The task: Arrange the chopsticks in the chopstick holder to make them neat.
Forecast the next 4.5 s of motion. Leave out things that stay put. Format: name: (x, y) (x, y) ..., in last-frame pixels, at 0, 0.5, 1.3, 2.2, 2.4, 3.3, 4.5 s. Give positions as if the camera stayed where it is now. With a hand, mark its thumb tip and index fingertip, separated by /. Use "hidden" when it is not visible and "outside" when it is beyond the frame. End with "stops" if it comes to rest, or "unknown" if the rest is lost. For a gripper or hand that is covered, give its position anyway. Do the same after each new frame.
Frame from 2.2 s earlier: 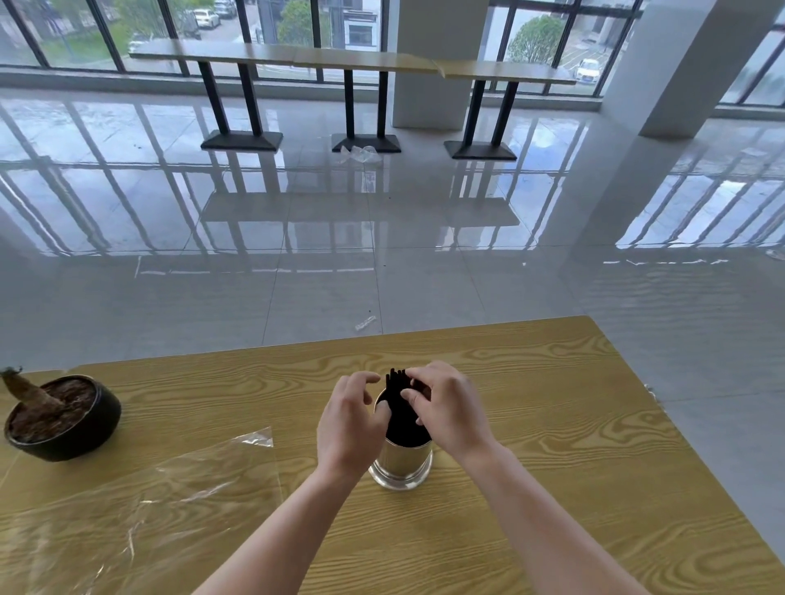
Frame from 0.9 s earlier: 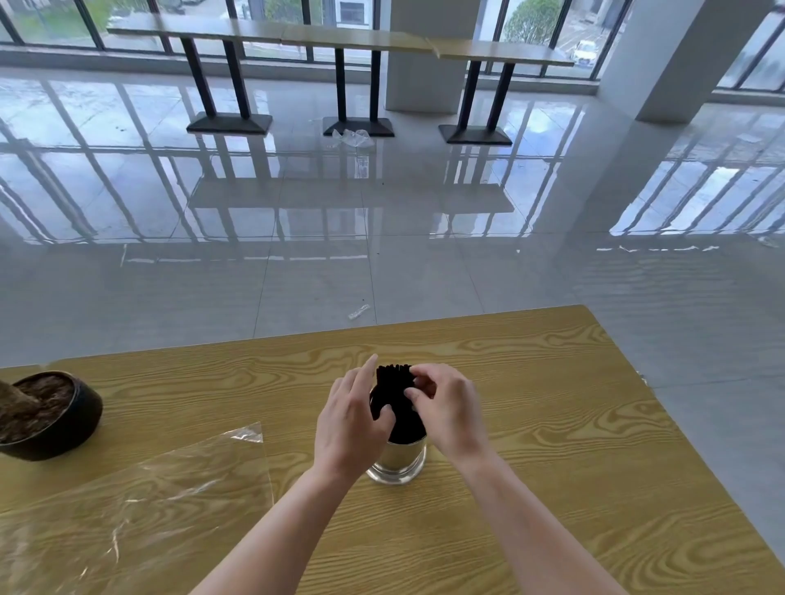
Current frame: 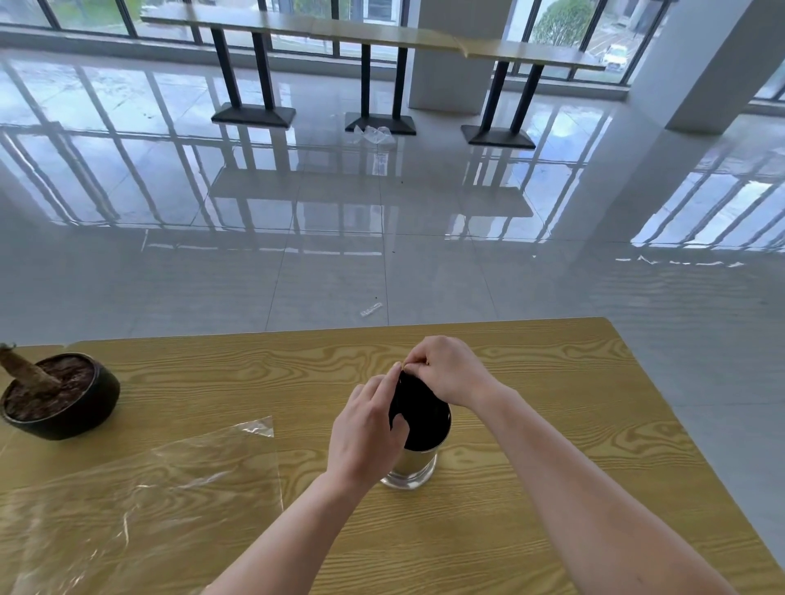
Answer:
bundle of black chopsticks: (413, 399) (417, 399) (426, 407) (410, 396) (409, 397) (415, 402) (434, 414)
left hand: (398, 414)/(396, 360) (401, 416)/(392, 358) (421, 373)/(422, 379) (403, 392)/(392, 360) (399, 393)/(393, 364) (397, 409)/(405, 368) (446, 351)/(444, 383)
right hand: (407, 364)/(402, 371) (432, 307)/(431, 313) (453, 371)/(452, 348) (422, 402)/(426, 385) (422, 403)/(421, 380) (416, 370)/(412, 371) (524, 278)/(521, 277)

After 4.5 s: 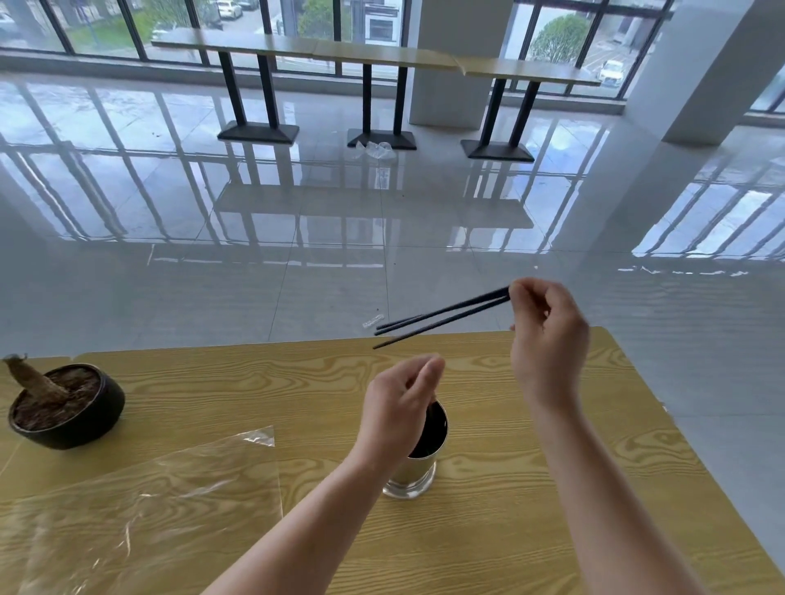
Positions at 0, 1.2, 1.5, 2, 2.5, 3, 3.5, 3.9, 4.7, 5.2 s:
bundle of black chopsticks: (429, 420) (408, 407) (405, 405) (408, 405) (409, 403) stops
three black chopsticks: (449, 314) (448, 390) (441, 396) hidden hidden hidden hidden hidden hidden hidden
left hand: (440, 358)/(439, 390) (396, 386)/(393, 380) (387, 406)/(370, 385) (398, 395)/(394, 380) (396, 392)/(387, 370) (416, 405)/(390, 367) (407, 394)/(399, 374) (409, 395)/(398, 374) (405, 392)/(400, 376) (408, 394)/(380, 357)
right hand: (515, 287)/(512, 286) (456, 353)/(453, 350) (433, 367)/(431, 367) (421, 377)/(423, 357) (424, 386)/(421, 364) (436, 393)/(425, 364) (429, 386)/(422, 374) (424, 379)/(423, 360) (400, 362)/(409, 369) (471, 268)/(475, 279)

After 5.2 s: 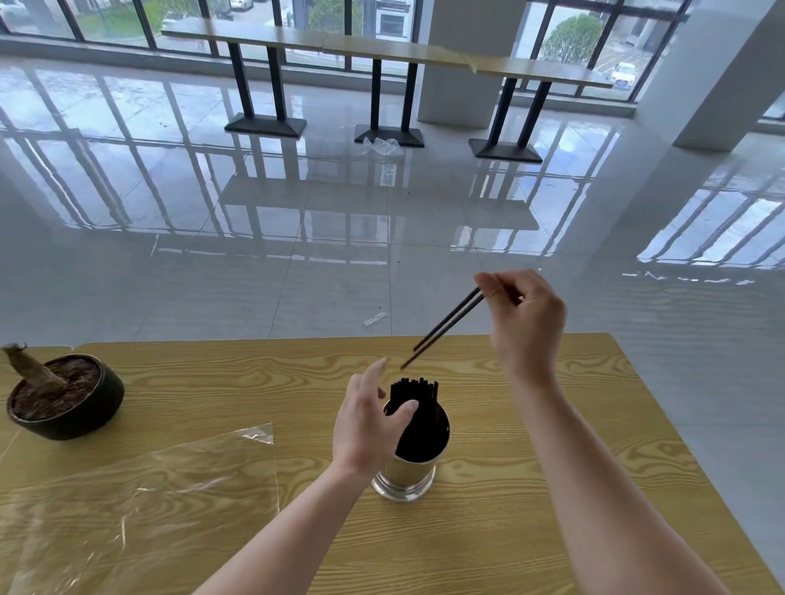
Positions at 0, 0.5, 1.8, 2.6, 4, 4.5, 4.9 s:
bundle of black chopsticks: (417, 405) (437, 438) (437, 438) (417, 411) (410, 406) stops
pair of black chopsticks: (449, 323) (436, 349) (445, 387) hidden hidden hidden hidden
left hand: (411, 397)/(384, 358) (425, 331)/(438, 352) (393, 392)/(395, 399) (404, 406)/(393, 379) (408, 403)/(408, 391) (400, 397)/(399, 403) (387, 403)/(385, 410)
right hand: (480, 272)/(483, 283) (516, 344)/(506, 357) (442, 371)/(448, 373) (424, 399)/(434, 369) (414, 401)/(423, 366) (418, 399)/(416, 391) (441, 403)/(444, 420)

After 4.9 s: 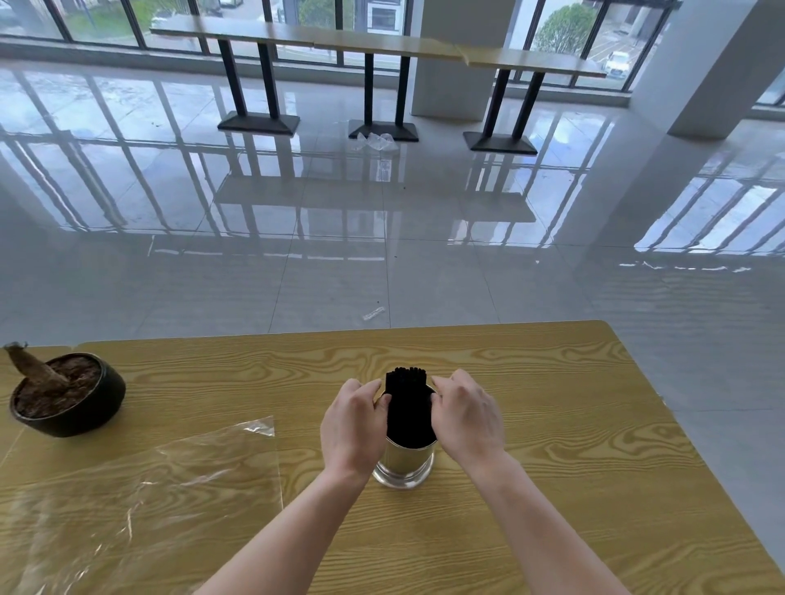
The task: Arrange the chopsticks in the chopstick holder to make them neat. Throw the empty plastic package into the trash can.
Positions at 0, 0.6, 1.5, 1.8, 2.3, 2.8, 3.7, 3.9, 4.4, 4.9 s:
clear plastic package: (146, 508) (146, 508) (146, 508) (146, 508) (154, 548) (151, 558) (92, 549) (53, 538) outside outside
left hand: (385, 391)/(384, 399) (379, 399)/(381, 404) (236, 426)/(217, 380) (154, 468)/(135, 428) outside outside outside outside outside outside
right hand: (438, 390)/(441, 407) (440, 392)/(437, 362) (317, 397)/(321, 367) (257, 434)/(266, 409) (243, 497)/(273, 481) (244, 513)/(265, 492) (163, 510)/(168, 497) (113, 499)/(125, 516) (102, 575)/(87, 574) outside

